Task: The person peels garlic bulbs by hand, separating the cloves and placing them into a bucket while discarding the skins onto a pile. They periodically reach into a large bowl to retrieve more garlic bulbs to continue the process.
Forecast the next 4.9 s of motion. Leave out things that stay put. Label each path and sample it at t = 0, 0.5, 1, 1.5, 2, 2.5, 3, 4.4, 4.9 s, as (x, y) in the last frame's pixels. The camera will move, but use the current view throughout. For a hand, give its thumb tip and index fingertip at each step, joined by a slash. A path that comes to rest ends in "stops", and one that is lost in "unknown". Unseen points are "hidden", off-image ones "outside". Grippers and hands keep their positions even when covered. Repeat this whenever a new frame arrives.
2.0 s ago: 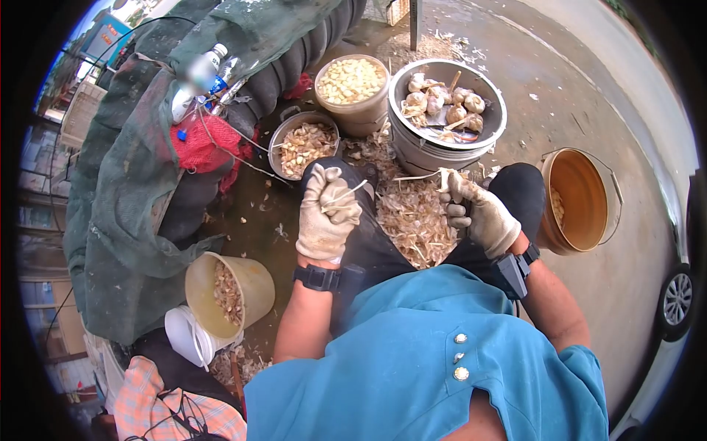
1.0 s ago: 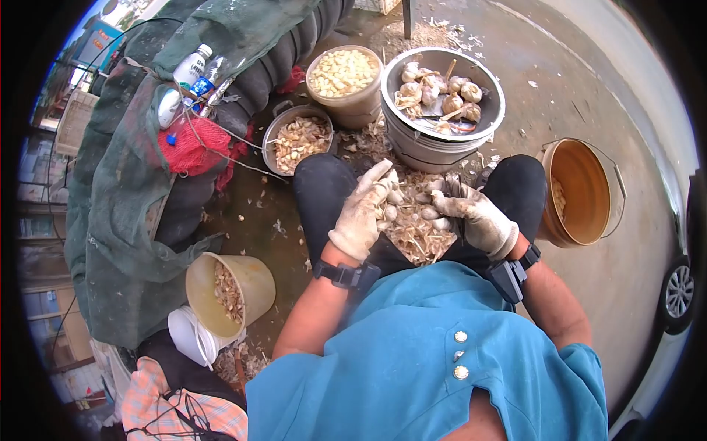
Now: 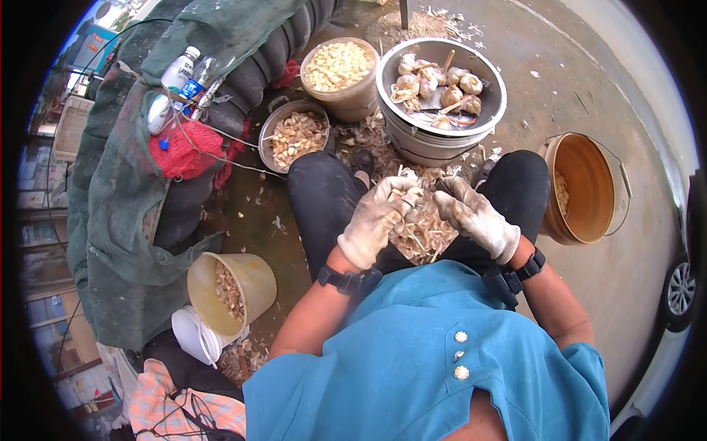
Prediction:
partly peeled garlic bulb: (404, 192) (405, 194) (408, 200) (411, 207) (402, 205) (401, 196) (407, 213) (420, 215) (419, 217)
small dark knife: (444, 190) (432, 202) (427, 207) (422, 211) (418, 210) (429, 202) (428, 219) (439, 191) (435, 192)
left hand: (406, 201)/(415, 187) (412, 208)/(417, 191) (402, 209)/(413, 197) (401, 200)/(421, 195) (392, 184)/(415, 189) (410, 205)/(414, 190) (410, 227)/(415, 217) (418, 215)/(427, 207) (415, 212)/(426, 211)
right hand: (438, 199)/(436, 192) (436, 214)/(431, 200) (433, 219)/(423, 210) (433, 210)/(421, 207) (424, 222)/(416, 222) (433, 210)/(434, 203) (430, 228)/(437, 221) (429, 198)/(437, 209) (434, 200)/(430, 214)

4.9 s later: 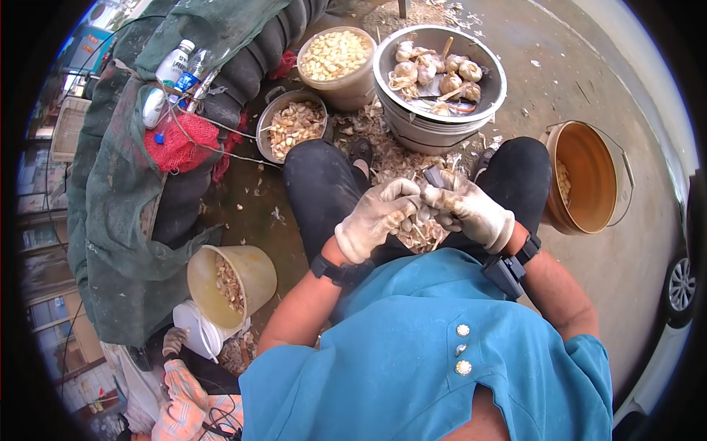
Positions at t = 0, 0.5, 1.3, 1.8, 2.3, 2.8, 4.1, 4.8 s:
partly peeled garlic bulb: (418, 203) (408, 196) (423, 197) (430, 208) (429, 206) (417, 190) (418, 186) (414, 192)
left hand: (413, 198)/(425, 197) (404, 194)/(413, 189) (442, 208)/(430, 191) (446, 219)/(436, 214) (432, 213)/(428, 205) (415, 181)/(422, 180) (408, 173)/(418, 174) (417, 184)/(423, 188)
right hand: (432, 185)/(429, 200) (444, 176)/(434, 194) (460, 173)/(449, 199) (441, 186)/(436, 220) (436, 178)/(433, 205) (456, 162)/(449, 189) (442, 174)/(435, 202) (454, 167)/(445, 194)

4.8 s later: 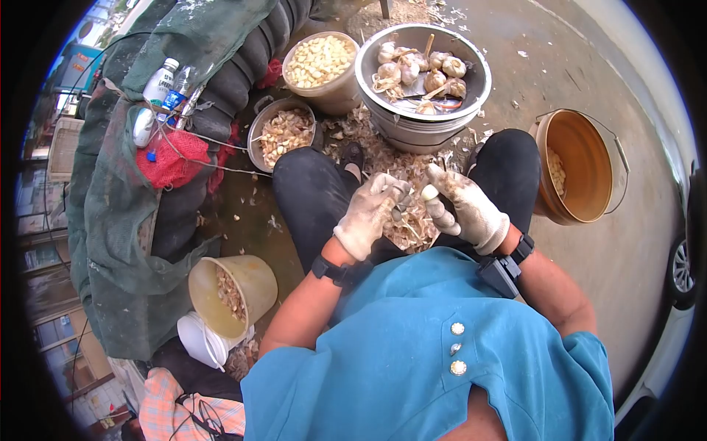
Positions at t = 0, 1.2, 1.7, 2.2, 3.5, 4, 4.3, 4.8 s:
partly peeled garlic bulb: (398, 195) (378, 217) (375, 210) (355, 216) (378, 203) (383, 186) stops
small dark knife: hidden (395, 219) (389, 220) (409, 210) (397, 207) (401, 204) (404, 202) (408, 199)
left hand: (400, 186)/(407, 190) (380, 208)/(395, 196) (391, 228)/(389, 199) (351, 217)/(356, 191) (358, 200)/(375, 199) (363, 184)/(383, 185) (373, 183)/(392, 187) (367, 178)/(386, 175)
right hand: (436, 167)/(429, 195) (387, 239)/(390, 210) (369, 240)/(369, 218) (393, 221)/(387, 220) (402, 216)/(397, 222) (400, 204)/(390, 207) (401, 213)/(392, 201) (411, 211)/(410, 212)

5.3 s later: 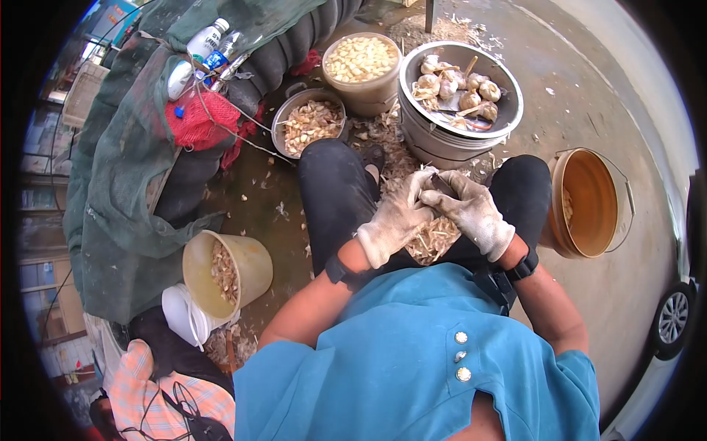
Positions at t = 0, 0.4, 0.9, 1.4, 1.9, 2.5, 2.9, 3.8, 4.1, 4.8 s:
partly peeled garlic bulb: (426, 187) (429, 202) (433, 211) (432, 209) (436, 205) (428, 204) (431, 200) (433, 203) (435, 206) (428, 195)
small dark knife: (442, 185) (457, 183) (458, 185) (460, 183) (462, 185) (463, 187) hidden hidden hidden hidden
left hand: (430, 209)/(435, 173) (438, 208)/(445, 201) (430, 209)/(437, 209) (429, 207)/(435, 210) (433, 204)/(439, 204) (428, 193)/(438, 202) (431, 199)/(437, 198) (443, 206)/(442, 196) (444, 214)/(444, 211) (429, 189)/(437, 196)
right hand: (428, 194)/(433, 185) (443, 185)/(440, 184) (447, 191)/(442, 202) (448, 189)/(443, 201) (454, 189)/(443, 204) (448, 190)/(442, 207) (453, 181)/(444, 194) (448, 189)/(437, 204) (443, 194)/(432, 210) (454, 180)/(443, 196)

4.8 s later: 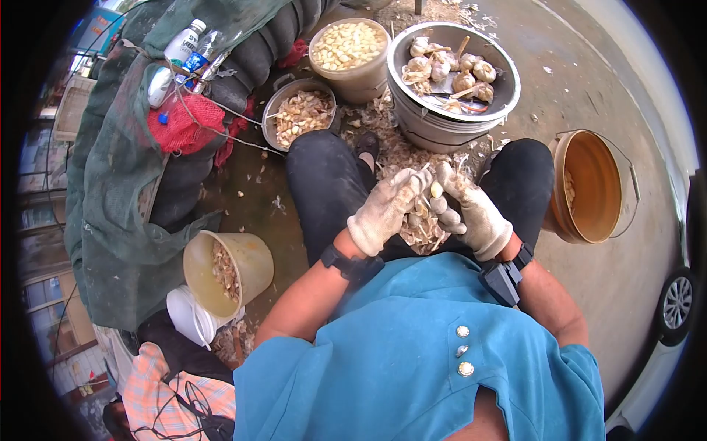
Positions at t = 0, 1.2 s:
peeled garlic clove: (436, 190) (589, 146)
left hand: (420, 181)/(430, 187) (419, 191)/(428, 165)
right hand: (447, 170)/(436, 188) (594, 150)/(589, 151)

